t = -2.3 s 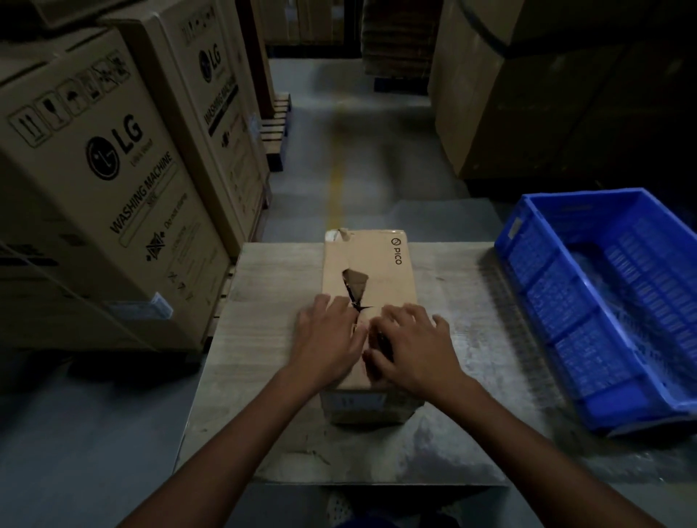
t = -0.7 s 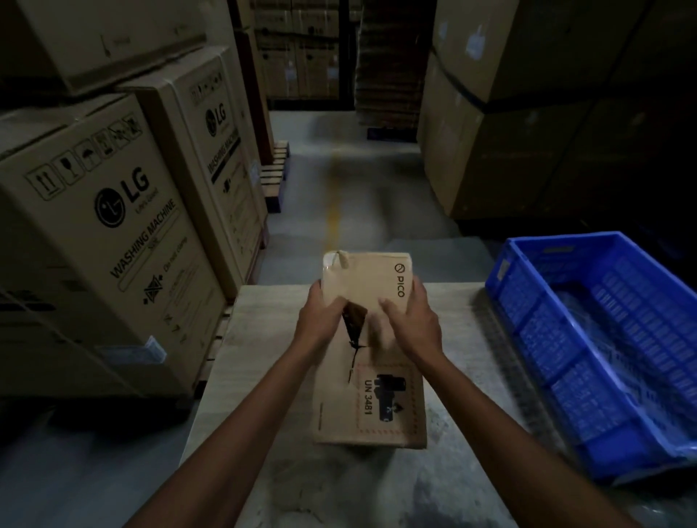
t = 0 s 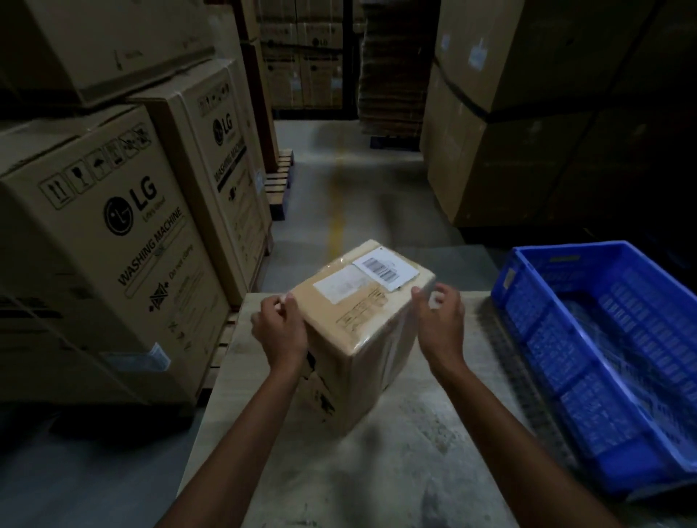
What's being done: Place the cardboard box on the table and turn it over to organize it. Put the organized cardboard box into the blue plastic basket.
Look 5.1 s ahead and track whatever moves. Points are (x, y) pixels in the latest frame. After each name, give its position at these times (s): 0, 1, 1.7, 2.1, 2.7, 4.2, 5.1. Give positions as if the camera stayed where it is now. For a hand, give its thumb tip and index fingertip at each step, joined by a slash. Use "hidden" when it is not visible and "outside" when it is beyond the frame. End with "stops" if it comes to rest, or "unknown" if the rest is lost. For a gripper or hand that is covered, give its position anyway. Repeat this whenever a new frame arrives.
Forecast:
torn brown PICO cardboard box with clear tape: (357, 332) (509, 224) (677, 219) (619, 264) (598, 274) hidden hidden
left hand: (290, 293)/(290, 301) (482, 179)/(447, 142) (687, 174)/(655, 127) (627, 234)/(598, 197) (627, 247)/(606, 227) outside outside
right hand: (417, 286)/(434, 283) (614, 188)/(614, 178) outside outside (660, 270)/(662, 230) unknown

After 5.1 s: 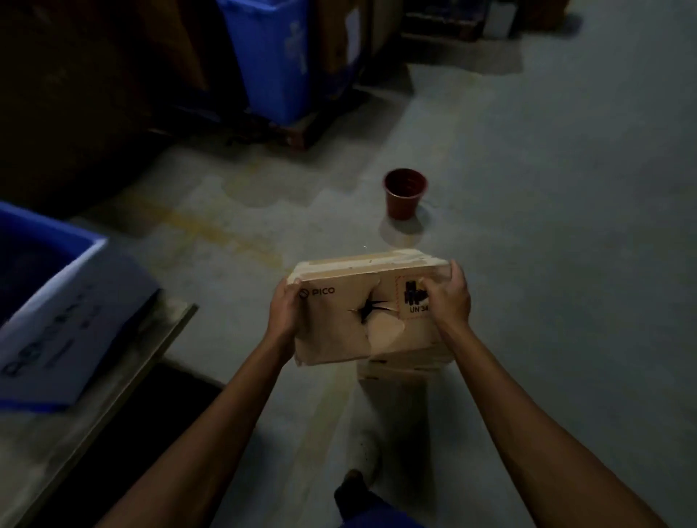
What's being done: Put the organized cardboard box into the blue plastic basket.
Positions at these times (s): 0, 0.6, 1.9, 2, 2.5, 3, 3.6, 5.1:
punctured PICO cardboard box with white tape: (370, 308) outside outside outside outside outside outside outside
left hand: (295, 278)/(300, 275) outside outside outside outside outside outside outside
right hand: (425, 279)/(452, 262) outside/(66, 489) outside outside outside outside outside outside

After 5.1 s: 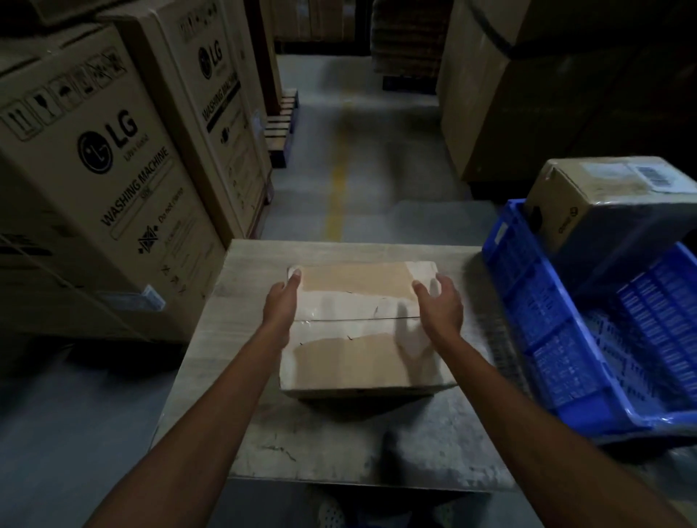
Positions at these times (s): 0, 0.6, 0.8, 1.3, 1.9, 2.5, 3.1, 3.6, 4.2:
punctured PICO cardboard box with white tape: (365, 329) (359, 304) (356, 304) (357, 302) (357, 303) (358, 301) (358, 319) (354, 340) (354, 340)
left hand: (297, 266)/(297, 287) (291, 298)/(278, 293) (305, 283)/(287, 258) (336, 297)/(330, 270) (350, 284)/(345, 253) (314, 256)/(288, 237) (274, 259)/(285, 276) (294, 355)/(279, 330) (340, 358)/(326, 321)
right hand: (417, 280)/(437, 273) (427, 304)/(445, 307) (415, 296)/(434, 276) (390, 293)/(398, 271) (371, 293)/(382, 263) (379, 277)/(400, 246) (445, 271)/(443, 286) (423, 356)/(440, 353) (359, 361)/(384, 325)

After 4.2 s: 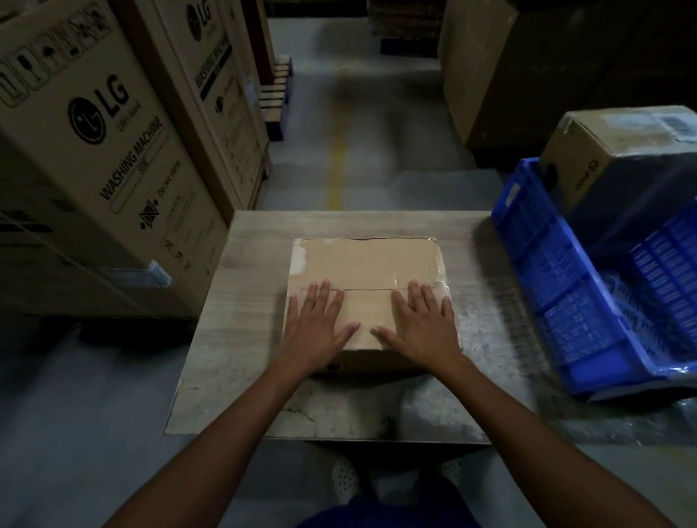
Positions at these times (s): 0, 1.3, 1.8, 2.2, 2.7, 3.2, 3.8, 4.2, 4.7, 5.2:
punctured PICO cardboard box with white tape: (368, 303) (371, 304) (370, 303) (371, 303) (371, 304) (370, 255) (369, 267) (368, 267) (369, 267) (372, 272)
left hand: (356, 320)/(339, 286) (360, 312)/(365, 249) (331, 320)/(348, 258) (345, 328)/(361, 266) (334, 257)/(296, 247) (292, 223)/(281, 236) (355, 246)/(348, 224) (369, 234)/(357, 212) (353, 217)/(331, 196) (336, 230)/(298, 210)
right hand: (375, 322)/(397, 288) (380, 316)/(371, 251) (411, 319)/(396, 265) (394, 329)/(379, 271) (402, 271)/(435, 251) (447, 226)/(461, 238) (382, 253)/(388, 228) (368, 257)/(373, 232) (386, 228)/(399, 198) (418, 227)/(459, 215)

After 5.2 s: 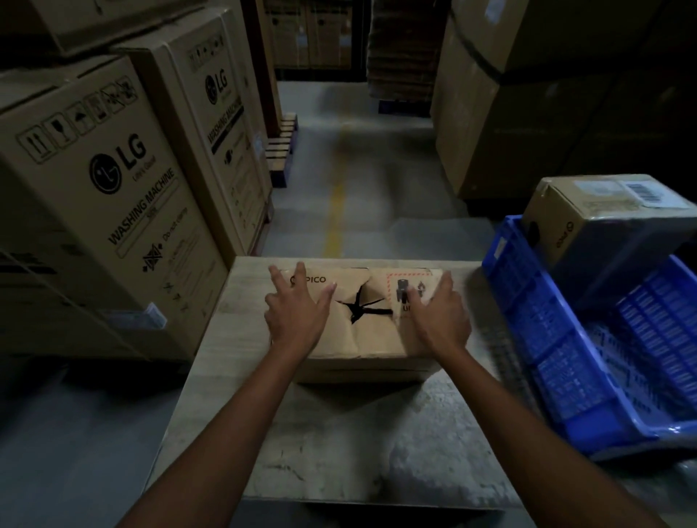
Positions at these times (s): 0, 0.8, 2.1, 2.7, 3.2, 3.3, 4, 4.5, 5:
punctured PICO cardboard box with white tape: (365, 323) (367, 325) (364, 305) (352, 303) (355, 301) (354, 301) (354, 301) (351, 300) (354, 286)
left hand: (331, 282)/(296, 262) (326, 336)/(307, 320) (329, 280)/(339, 283) (346, 289)/(345, 235) (349, 288)/(347, 228) (347, 292)/(345, 234) (351, 278)/(344, 228) (342, 233)/(302, 213) (280, 233)/(310, 254)
right hand: (409, 281)/(447, 270) (407, 338)/(432, 323) (375, 272)/(378, 274) (367, 291)/(364, 247) (366, 282)/(361, 240) (365, 290)/(361, 254) (364, 281)/(359, 239) (367, 255)/(381, 245) (429, 247)/(398, 266)

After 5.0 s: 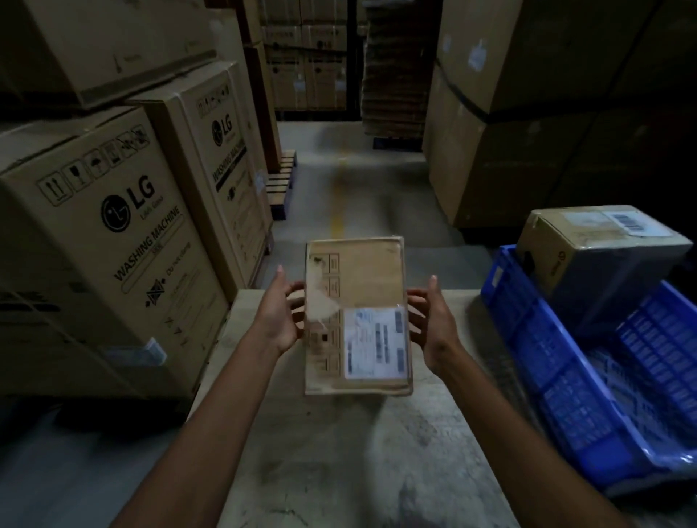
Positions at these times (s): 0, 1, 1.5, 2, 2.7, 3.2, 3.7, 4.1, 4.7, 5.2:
punctured PICO cardboard box with white tape: (357, 318) (378, 356) (373, 342) (375, 343) (371, 343) (372, 342) (372, 342) (388, 326) (510, 257) outside
left hand: (285, 268)/(314, 287) (319, 301)/(352, 316) (322, 314)/(339, 321) (374, 344)/(358, 281) (364, 338)/(362, 273) (364, 285)/(350, 257) (360, 270)/(348, 261) (347, 300)/(323, 292) (447, 178)/(448, 193) outside
right hand: (429, 279)/(400, 297) (430, 312)/(393, 332) (420, 316)/(394, 326) (382, 346)/(384, 286) (393, 339)/(376, 293) (372, 300)/(375, 275) (309, 360)/(345, 301) (423, 339)/(413, 293) (613, 187)/(647, 175) outside

